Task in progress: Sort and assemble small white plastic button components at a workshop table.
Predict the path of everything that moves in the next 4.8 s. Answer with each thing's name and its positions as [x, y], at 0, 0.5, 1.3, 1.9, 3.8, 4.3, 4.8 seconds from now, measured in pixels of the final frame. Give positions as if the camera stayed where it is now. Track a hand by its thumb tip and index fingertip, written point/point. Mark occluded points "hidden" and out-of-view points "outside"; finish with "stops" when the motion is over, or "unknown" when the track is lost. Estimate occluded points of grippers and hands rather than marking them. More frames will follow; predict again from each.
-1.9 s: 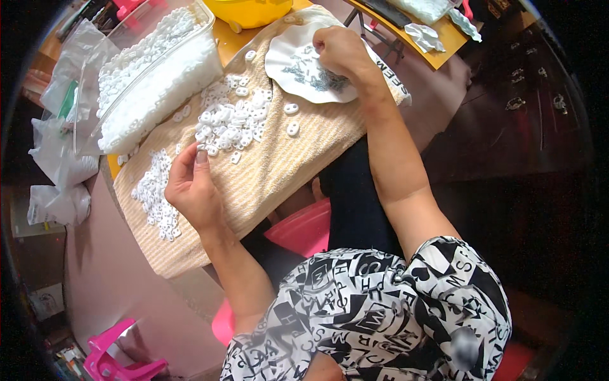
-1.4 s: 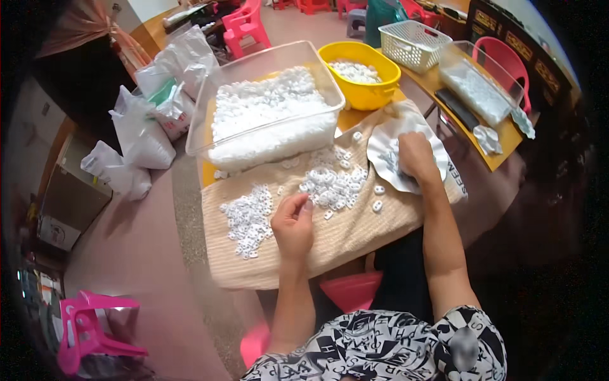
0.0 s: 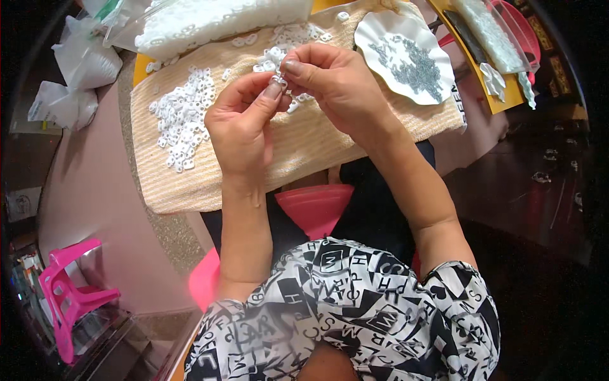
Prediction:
small white plastic insert: [279, 81] [277, 80] [276, 82] [273, 85] [276, 84] [224, 79] hidden
left hand: [274, 85]/[271, 73] [272, 87]/[271, 75] [274, 88]/[272, 77] [274, 90]/[270, 81] [272, 87]/[269, 73] [220, 86]/[218, 77] [246, 86]/[246, 74]
right hand: [289, 65]/[282, 69] [293, 62]/[288, 62] [282, 73]/[276, 78] [280, 75]/[275, 81] [301, 60]/[293, 60] [302, 60]/[297, 58] [327, 41]/[326, 37]

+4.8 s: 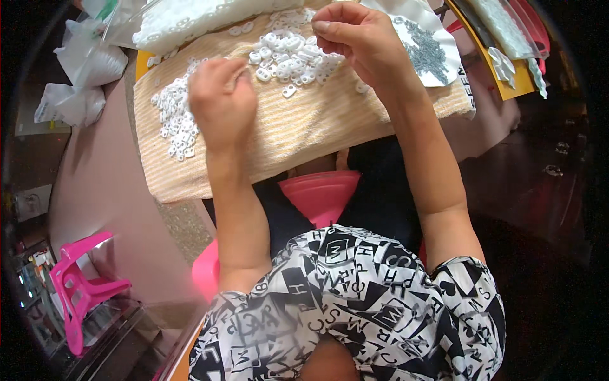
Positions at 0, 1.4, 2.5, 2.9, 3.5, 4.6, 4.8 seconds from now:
small white plastic insert: hidden hidden [276, 55] [277, 56] [273, 54] [274, 69] [275, 73]
left hand: [242, 74]/[241, 62] [266, 67]/[277, 55] [270, 60]/[271, 48] [272, 61]/[273, 50] [268, 60]/[268, 51] [275, 68]/[274, 65] [277, 75]/[275, 71]
right hand: [320, 24]/[319, 20] [304, 29]/[301, 28] [291, 51]/[286, 52] [288, 53]/[286, 54] [286, 51]/[279, 50] [285, 66]/[286, 64] [287, 75]/[289, 74]

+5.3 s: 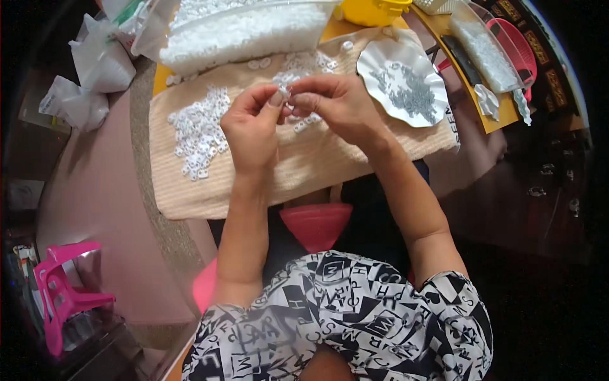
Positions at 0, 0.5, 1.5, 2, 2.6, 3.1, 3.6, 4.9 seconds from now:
small white plastic insert: [284, 92] [246, 92] [260, 95] [285, 91] [288, 104] [289, 114] hidden [292, 106]
white oval two-hole button shell: hidden hidden [300, 94] [326, 71] hidden hidden hidden [308, 83]
left hand: [279, 94]/[278, 88] [244, 95]/[242, 83] [256, 99]/[256, 86] [280, 96]/[281, 82] [284, 109]/[285, 99] [287, 114]/[286, 105] [284, 111]/[285, 106] [287, 109]/[288, 97]
right hand: [297, 97]/[289, 92] [329, 77]/[324, 69] [298, 97]/[297, 96] [331, 65]/[321, 67] [292, 106]/[301, 108] [300, 110]/[303, 107] [295, 109]/[296, 107] [321, 83]/[311, 78]

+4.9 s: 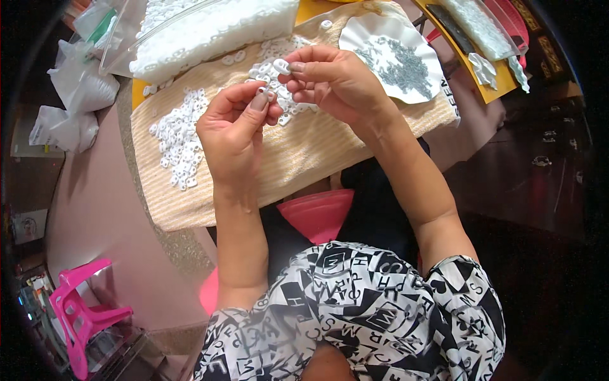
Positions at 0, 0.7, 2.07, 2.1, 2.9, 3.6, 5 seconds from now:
small white plastic insert: [266, 93] [267, 93] [269, 94] [270, 93] [273, 105] [268, 96] [259, 87]
white oval two-hole button shell: [282, 67] [278, 75] [276, 87] [276, 88] [277, 95] hidden [277, 74]
left hand: [261, 97]/[261, 85] [262, 96]/[262, 83] [269, 97]/[264, 83] [270, 97]/[265, 83] [280, 114]/[271, 81] [265, 97]/[257, 85] [253, 92]/[251, 84]
right hand: [296, 64]/[285, 61] [291, 74]/[277, 66] [279, 88]/[273, 81] [280, 89]/[275, 82] [283, 94]/[280, 93] [290, 72]/[285, 66] [283, 72]/[277, 76]

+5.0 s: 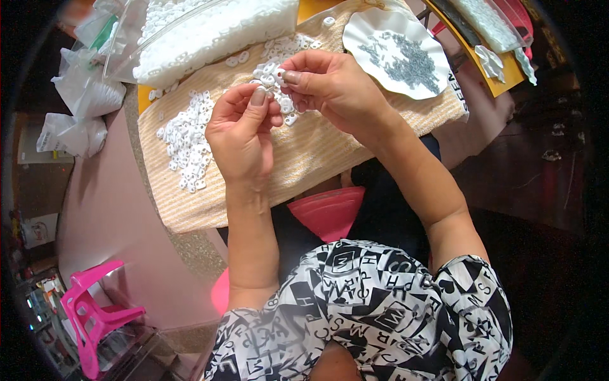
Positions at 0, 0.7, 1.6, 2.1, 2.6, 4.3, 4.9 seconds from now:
small white plastic insert: [264, 89] [269, 92] [275, 109] [277, 110] [276, 94] hidden hidden
white oval two-hole button shell: [281, 75] [281, 79] [279, 100] [279, 103] [277, 85] hidden hidden
left hand: [258, 94]/[255, 86] [266, 96]/[263, 87] [284, 118]/[273, 89] [288, 119]/[272, 96] [287, 107]/[267, 75] [280, 110]/[282, 99] [281, 111]/[285, 101]
right hand: [287, 73]/[281, 77] [286, 78]/[280, 76] [285, 99]/[284, 96] [284, 103]/[284, 102] [289, 83]/[281, 81] [394, 42]/[388, 33] [384, 47]/[382, 46]

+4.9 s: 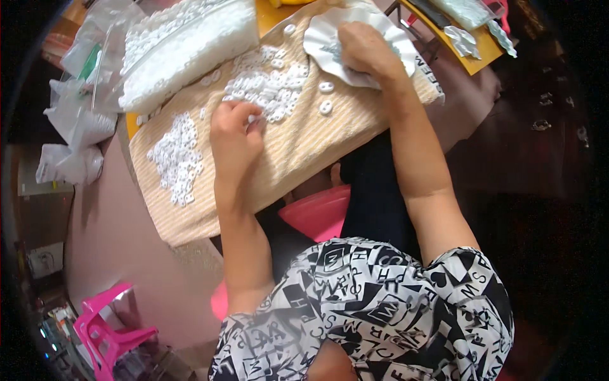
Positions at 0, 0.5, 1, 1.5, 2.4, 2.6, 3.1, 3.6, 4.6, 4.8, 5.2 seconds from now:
small white plastic insert: hidden hidden hidden hidden [238, 106] [237, 105] [236, 102] [244, 103] [239, 107] [237, 108] [219, 105]
left hand: [254, 122]/[255, 112] [241, 121]/[240, 104] [236, 114]/[240, 104] [252, 122]/[255, 111] [236, 111]/[232, 101] [233, 110]/[230, 102] [233, 108]/[233, 98] [239, 110]/[239, 98] [238, 110]/[237, 104] [236, 111]/[234, 108] [216, 108]/[211, 101]
right hand: [346, 44]/[345, 43] [349, 38]/[344, 34] [351, 36]/[343, 34] [349, 34]/[342, 30] [357, 34]/[354, 30] [362, 41]/[363, 38] [351, 26]/[353, 25] [255, 79]/[247, 80] [242, 98]/[242, 100] [239, 103]/[239, 107] [256, 75]/[250, 69]

